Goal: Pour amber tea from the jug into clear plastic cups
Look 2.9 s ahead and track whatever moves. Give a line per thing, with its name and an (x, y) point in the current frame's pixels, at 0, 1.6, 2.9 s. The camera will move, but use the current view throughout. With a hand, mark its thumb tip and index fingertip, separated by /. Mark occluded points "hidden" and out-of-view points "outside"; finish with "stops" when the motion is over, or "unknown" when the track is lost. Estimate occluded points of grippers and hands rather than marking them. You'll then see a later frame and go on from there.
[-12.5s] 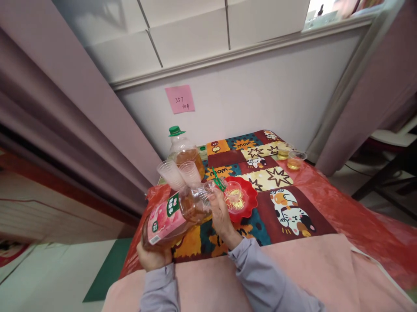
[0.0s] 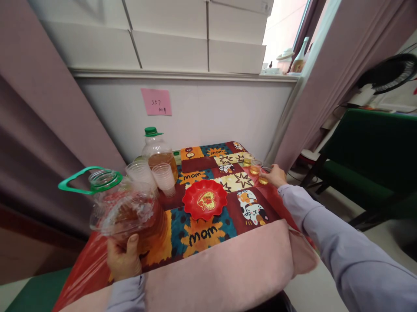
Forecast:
clear tea jug with pink label and green handle: (127, 217) (143, 214) (136, 212)
clear plastic cup: hidden (163, 171) (202, 204)
right hand: (260, 174)/(271, 166) (166, 173)/(168, 172) (190, 199)/(192, 186)

